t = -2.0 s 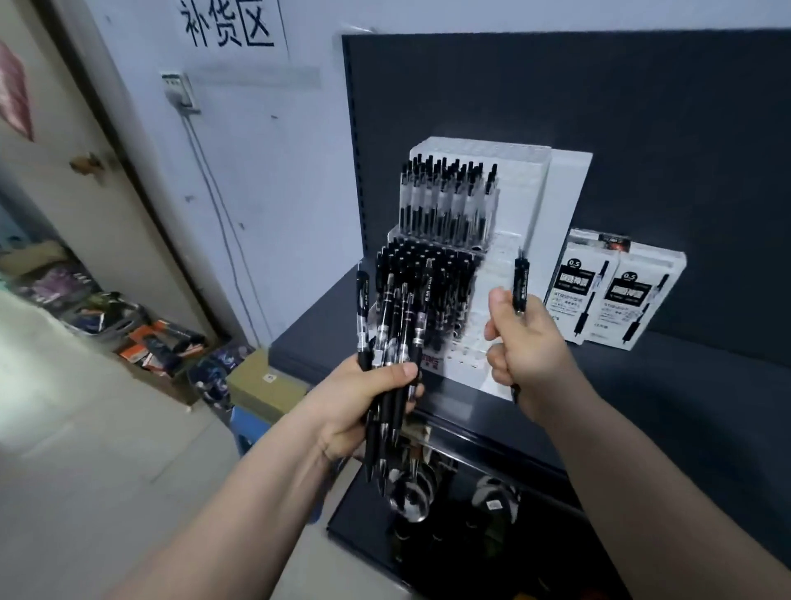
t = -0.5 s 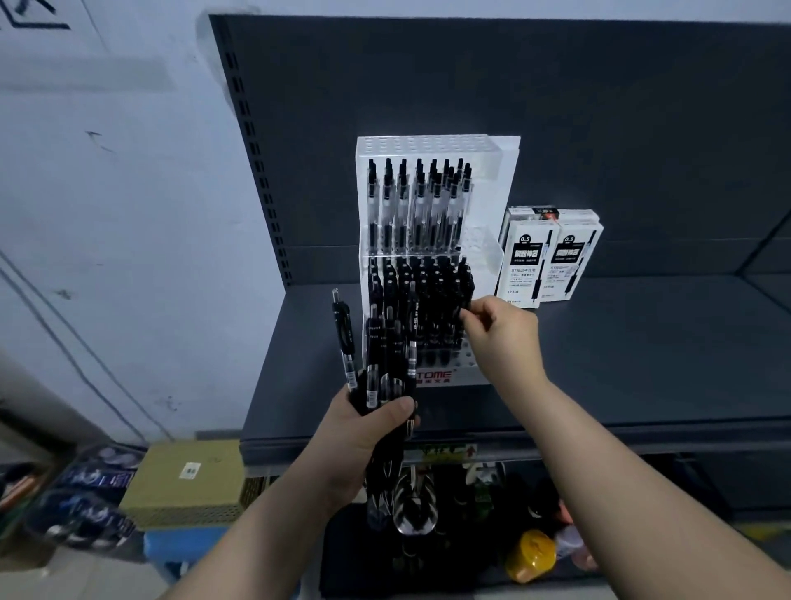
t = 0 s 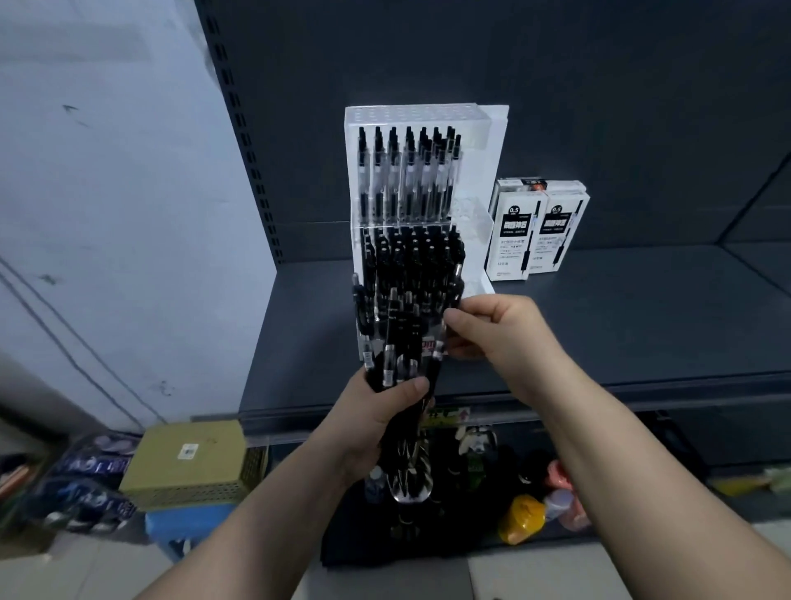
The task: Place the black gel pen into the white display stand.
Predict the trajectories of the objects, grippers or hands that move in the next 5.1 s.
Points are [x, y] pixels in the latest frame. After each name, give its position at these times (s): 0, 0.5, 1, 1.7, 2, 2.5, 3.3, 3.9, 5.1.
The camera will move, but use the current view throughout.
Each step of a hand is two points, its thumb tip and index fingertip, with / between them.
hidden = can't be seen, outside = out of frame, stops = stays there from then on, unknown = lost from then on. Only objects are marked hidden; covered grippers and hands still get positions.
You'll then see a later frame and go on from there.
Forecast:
bunch of black gel pens: [398, 377] [386, 370] [397, 371] [436, 356] [427, 355] [431, 363] [456, 358] [423, 365] [425, 363]
black gel pen: [441, 336] [467, 266] [457, 288] hidden hidden hidden hidden hidden hidden
black gel pen: hidden hidden hidden [503, 321] [504, 228] [471, 261] [476, 252] hidden hidden
black gel pen: hidden hidden hidden hidden hidden hidden [499, 332] [478, 251] hidden
left hand: [434, 384]/[427, 366] [418, 377]/[409, 370] [432, 379]/[426, 374] [467, 356]/[470, 360] [453, 356]/[457, 363] [457, 368]/[460, 372] [489, 357]/[495, 355] [451, 365]/[455, 353] [460, 354]/[463, 362]
right hand: [443, 314]/[443, 326] [473, 253]/[469, 253] [459, 282]/[461, 288] [495, 292]/[509, 285] [505, 205]/[523, 208] [464, 247]/[473, 257] [492, 320]/[501, 315] [475, 241]/[483, 261] [472, 307]/[485, 297]

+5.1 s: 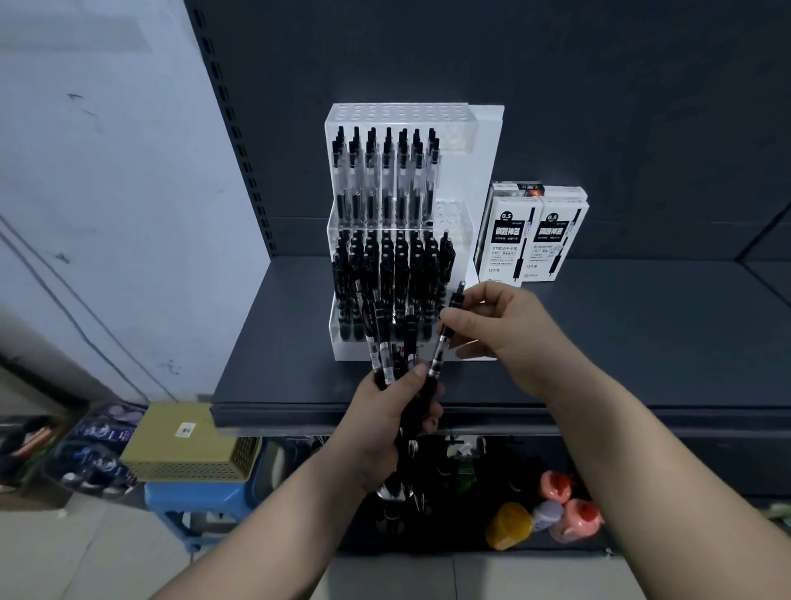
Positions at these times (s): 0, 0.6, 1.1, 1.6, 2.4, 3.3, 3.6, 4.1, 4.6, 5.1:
bunch of black gel pens: [393, 371] [384, 371] [386, 374] [395, 375] [386, 367] [426, 376] [426, 373] [408, 366] [410, 367] [440, 363]
black gel pen: [441, 346] [477, 261] [463, 263] hidden hidden hidden hidden hidden hidden hidden
black gel pen: hidden hidden hidden [431, 364] [475, 269] hidden hidden hidden hidden hidden
black gel pen: hidden hidden hidden hidden hidden [465, 373] [475, 360] [498, 248] [468, 271] [471, 264]
left hand: [429, 366]/[433, 374] [412, 366]/[413, 375] [416, 367]/[412, 385] [434, 375]/[446, 377] [419, 363]/[427, 359] [465, 384]/[479, 380] [465, 375]/[484, 378] [442, 362]/[457, 361] [446, 372]/[463, 376] [483, 381]/[497, 374]
right hand: [443, 319]/[457, 310] [479, 247]/[491, 258] [464, 250]/[474, 264] [443, 331]/[440, 330] [483, 256]/[488, 250] [473, 322]/[474, 328] [475, 339]/[480, 335] [504, 230]/[517, 230] [467, 260]/[472, 263] [466, 336]/[468, 335]

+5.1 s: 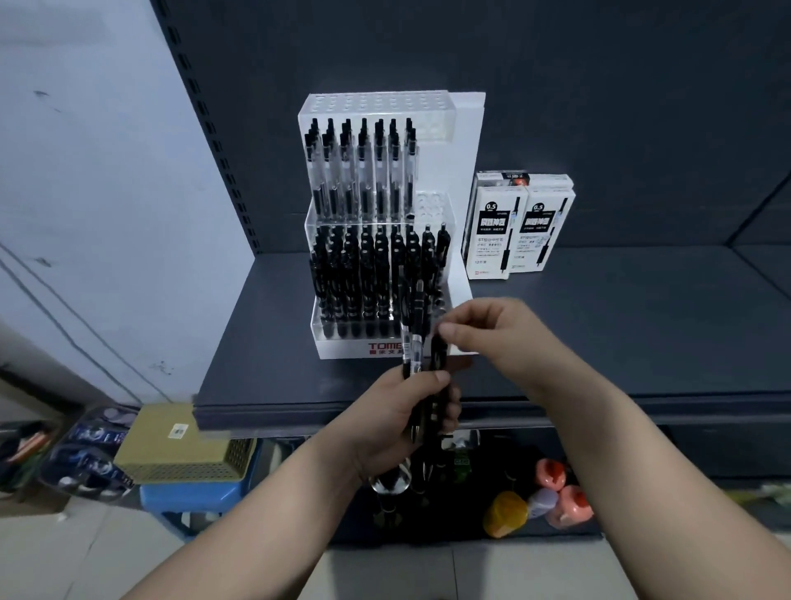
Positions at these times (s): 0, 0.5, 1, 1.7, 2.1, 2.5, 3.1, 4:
bunch of black gel pens: [413, 361] [395, 358] [377, 355] [410, 358] hidden hidden hidden hidden
black gel pen: [436, 369] [473, 303] [441, 267] hidden hidden hidden hidden hidden
black gel pen: hidden hidden hidden [439, 343] [464, 251] [445, 276] hidden hidden
black gel pen: hidden hidden hidden hidden [387, 345] [382, 352] [444, 300] [449, 288]
left hand: [456, 378]/[470, 370] [431, 361]/[442, 366] [396, 352]/[410, 379] [433, 354]/[462, 379] [409, 356]/[426, 373] [407, 362]/[423, 383] [427, 363]/[429, 365] [331, 329]/[328, 312]
right hand: [439, 332]/[440, 331] [477, 265]/[490, 266] [440, 249]/[448, 261] [451, 321]/[442, 312] [469, 236]/[483, 228] [442, 269]/[447, 275] [456, 284]/[453, 277] [455, 285]/[462, 298]

